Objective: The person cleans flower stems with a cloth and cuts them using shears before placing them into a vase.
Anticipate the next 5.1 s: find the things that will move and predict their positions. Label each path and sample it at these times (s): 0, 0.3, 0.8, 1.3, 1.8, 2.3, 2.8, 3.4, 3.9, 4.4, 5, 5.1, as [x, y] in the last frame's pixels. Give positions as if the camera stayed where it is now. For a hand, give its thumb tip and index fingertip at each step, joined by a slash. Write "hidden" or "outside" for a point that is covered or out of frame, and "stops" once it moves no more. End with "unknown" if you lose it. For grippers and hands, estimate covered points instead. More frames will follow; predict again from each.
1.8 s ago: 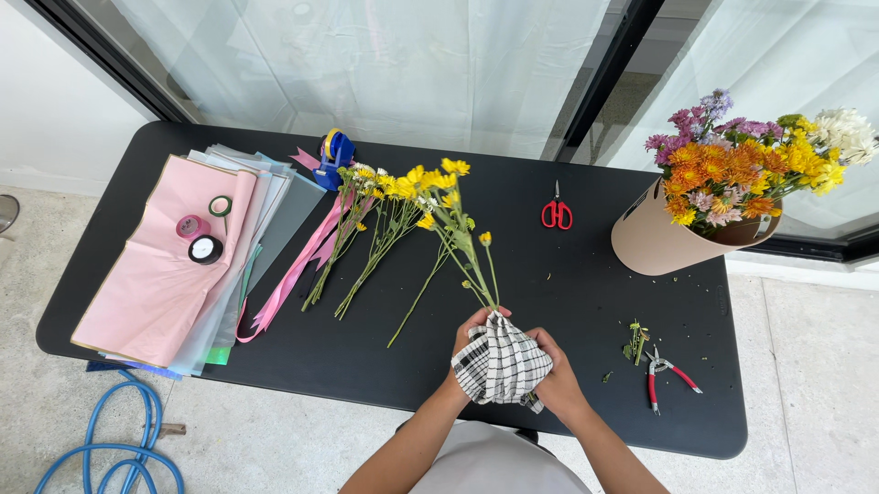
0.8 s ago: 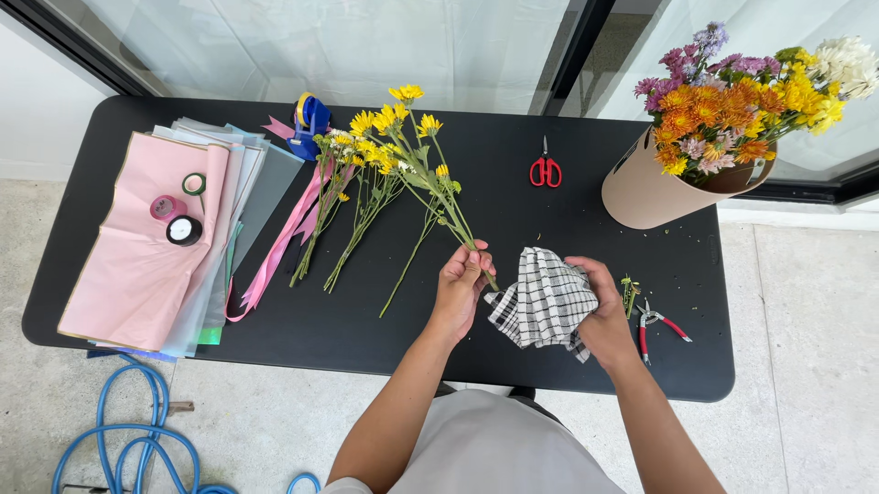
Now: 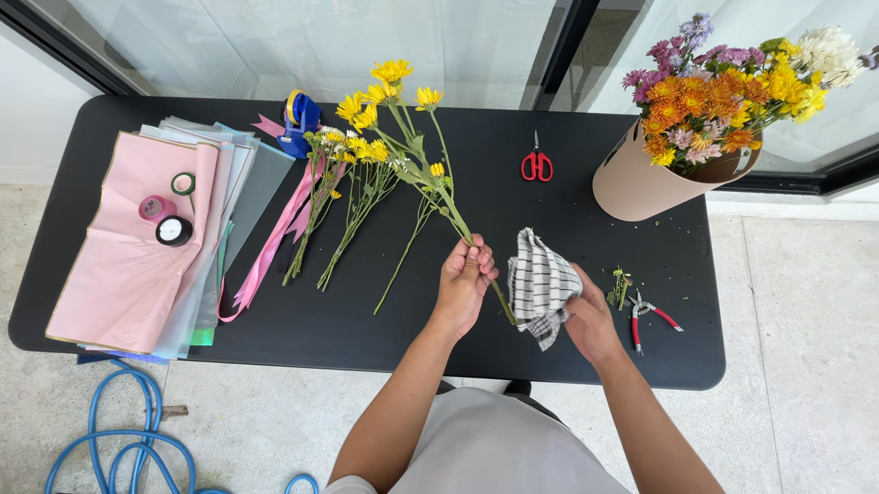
yellow chrysanthemum stem: [437, 189] [443, 179] [438, 191] [448, 203] [450, 197] [456, 192] [462, 197] [470, 196] [475, 198] [471, 198] [475, 181] [450, 178]
black and white checkered cloth: [541, 285] [504, 301] [538, 287] [513, 324] [561, 302] [515, 312] [551, 298] [518, 322] [530, 288] [520, 327] [509, 307] [507, 323]
left hand: [476, 246]/[485, 242] [479, 242]/[488, 238] [468, 242]/[475, 232] [480, 256]/[485, 249] [486, 248]/[493, 238] [496, 258]/[497, 245] [496, 253]/[490, 240] [501, 257]/[491, 245] [509, 258]/[500, 251] [504, 259]/[494, 253] [497, 236]/[492, 230] [478, 228]/[474, 223]
right hand: [555, 292]/[544, 274] [498, 302]/[510, 297] [535, 291]/[546, 280] [508, 321]/[522, 319] [556, 309]/[572, 295] [512, 328]/[525, 313] [547, 308]/[565, 295] [510, 333]/[529, 320] [533, 296]/[550, 286] [519, 339]/[538, 330] [515, 314]/[535, 302] [512, 329]/[530, 318]

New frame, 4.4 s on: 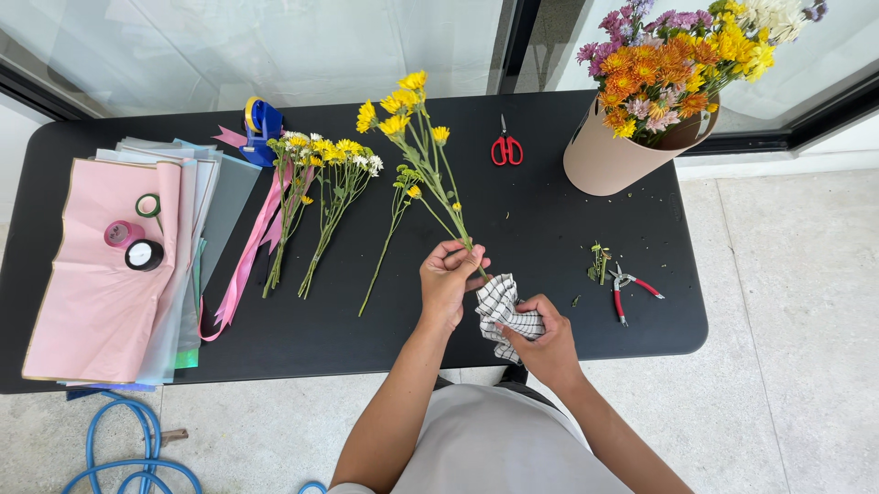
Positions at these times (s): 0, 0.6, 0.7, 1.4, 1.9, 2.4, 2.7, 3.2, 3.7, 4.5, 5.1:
yellow chrysanthemum stem: [439, 189] [441, 172] [415, 172] [392, 193] [428, 197] [500, 206] [500, 196] [406, 215] [399, 225] [409, 229] [411, 234]
black and white checkered cloth: [505, 313] [491, 294] [491, 310] [469, 293] stops
left hand: [479, 248]/[469, 243] [469, 225]/[464, 220] [449, 219]/[446, 214] [400, 206]/[409, 204] [438, 203]/[445, 205] [500, 215]/[510, 216] [492, 251]/[496, 227] [388, 286]/[391, 269] [375, 286]/[379, 270] [377, 282]/[364, 265] [384, 289]/[368, 269]
right hand: [502, 325]/[519, 314] [494, 301]/[513, 288] [494, 317]/[511, 304] [471, 302]/[476, 278] [471, 277]/[485, 251] [512, 278]/[522, 271] [485, 305]/[485, 303] [479, 342]/[473, 335] [470, 353]/[465, 349] [472, 354]/[467, 352] [502, 368]/[496, 367]

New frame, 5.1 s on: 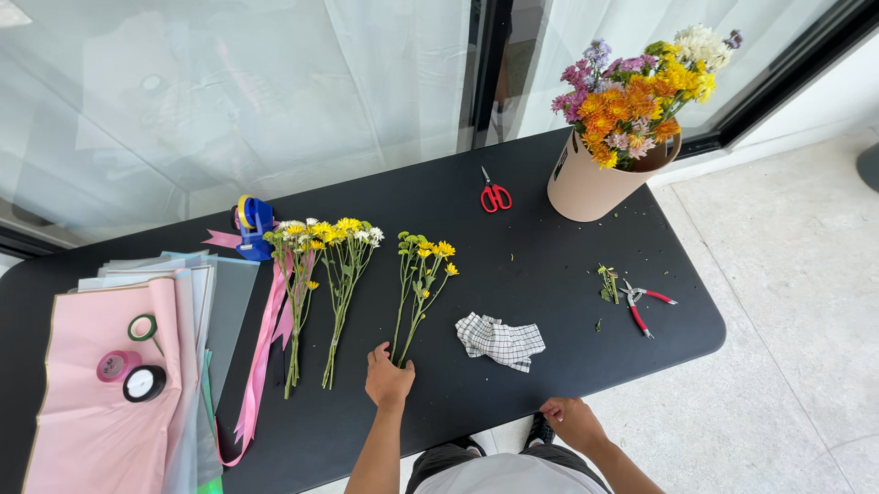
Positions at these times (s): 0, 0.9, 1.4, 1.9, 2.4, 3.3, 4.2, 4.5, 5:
white chrysanthemum stem: hidden hidden hidden hidden hidden [870, 43] [870, 43] [825, 69] [871, 58]
left hand: [411, 361]/[389, 345] [567, 450]/[565, 445] [695, 476]/[691, 472] [693, 400]/[692, 397] [688, 314]/[689, 309] [712, 208]/[710, 198] [663, 183]/[644, 161] [654, 189]/[640, 172] [677, 173]/[675, 151]

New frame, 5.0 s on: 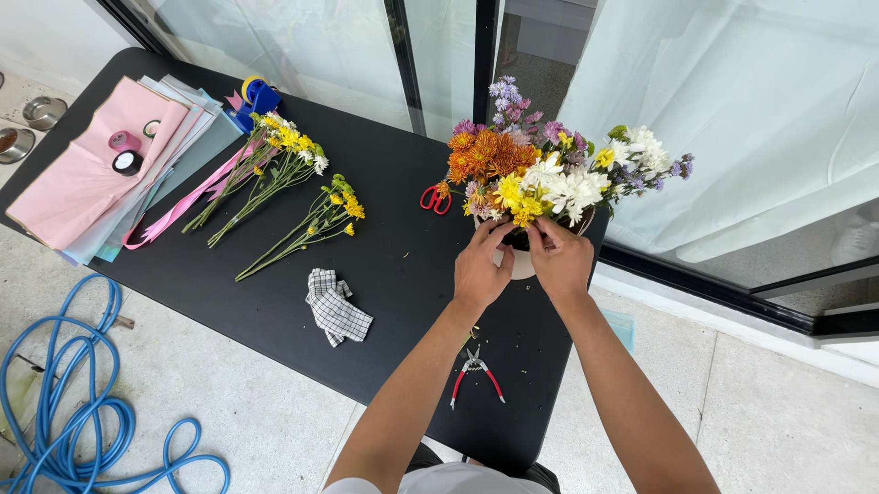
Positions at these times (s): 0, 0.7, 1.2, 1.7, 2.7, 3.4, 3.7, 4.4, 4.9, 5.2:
white chrysanthemum stem: [560, 199] [550, 152] [80, 403] outside outside outside outside outside outside outside
left hand: [507, 251]/[518, 229] [532, 243]/[527, 223] [453, 310]/[431, 269] [234, 489]/[237, 477] outside outside outside outside outside [189, 441]/[190, 433]
right hand: [532, 226]/[533, 216] [566, 184]/[561, 157] [382, 253]/[342, 238] outside outside outside outside outside outside [242, 444]/[245, 436]

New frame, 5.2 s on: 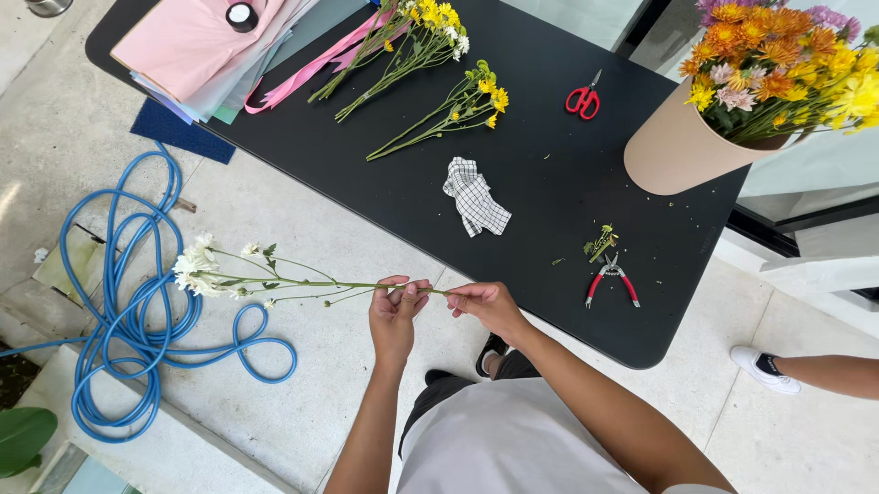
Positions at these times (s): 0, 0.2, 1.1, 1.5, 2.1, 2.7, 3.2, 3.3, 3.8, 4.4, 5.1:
black and white checkered cloth: [475, 196] [475, 196] [473, 217] [437, 226] [467, 228] [407, 206] [454, 267] [460, 263] [416, 243] [468, 264] [478, 185]
white chrysanthemum stem: [313, 284] [320, 276] [316, 254] [300, 179] [246, 146] [289, 94] [225, 104] [226, 96] [302, 112] [198, 85] [390, 137]
left hand: [410, 285]/[405, 279] [415, 272]/[411, 270] [396, 254]/[401, 251] [398, 201]/[410, 205] [343, 167]/[361, 167] [363, 155]/[381, 155] [314, 160]/[331, 164] [307, 165]/[327, 171] [377, 186]/[394, 197] [300, 154]/[319, 160] [442, 175]/[451, 183]
right hand: [448, 298]/[443, 293] [467, 278]/[465, 263] [475, 220]/[481, 207] [433, 218]/[430, 203] [466, 226]/[464, 220] [387, 191]/[387, 171] [437, 248]/[458, 237] [446, 247]/[460, 239] [401, 228]/[416, 211] [462, 250]/[473, 236] [571, 271]/[593, 254]

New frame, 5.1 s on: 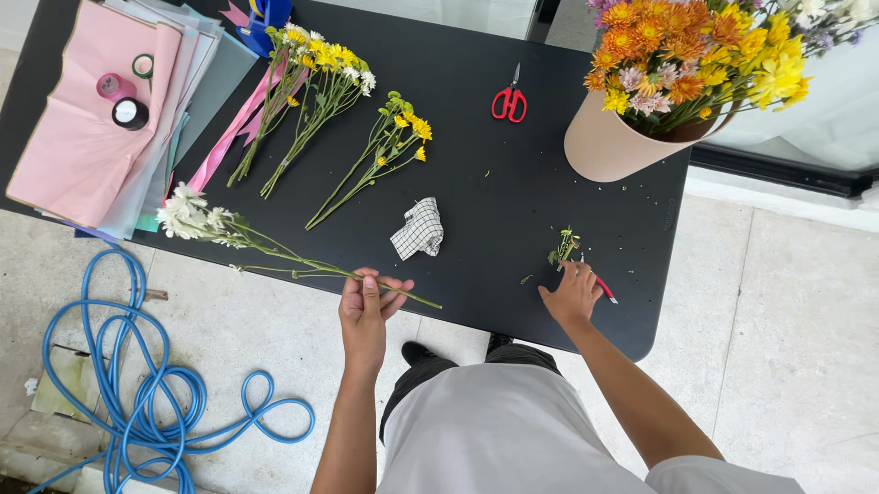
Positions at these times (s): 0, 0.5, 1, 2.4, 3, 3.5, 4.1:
white chrysanthemum stem: [295, 258] [397, 241] [455, 251] [495, 252] [497, 259] [478, 253] [419, 212]
red-handled pruning shears: [593, 281] [579, 285] [597, 286] [627, 298] [629, 304] [617, 285] [588, 280]
left hand: [363, 277]/[376, 279] [499, 284]/[463, 268] [531, 257]/[492, 248] [563, 260]/[527, 251] [560, 264]/[526, 258] [554, 262]/[517, 256] [517, 286]/[504, 263]
right hand: [538, 289]/[555, 265] [566, 305]/[598, 273] [589, 305]/[598, 270] [604, 307]/[615, 276] [606, 305]/[617, 284] [599, 295]/[614, 270] [577, 286]/[590, 267]

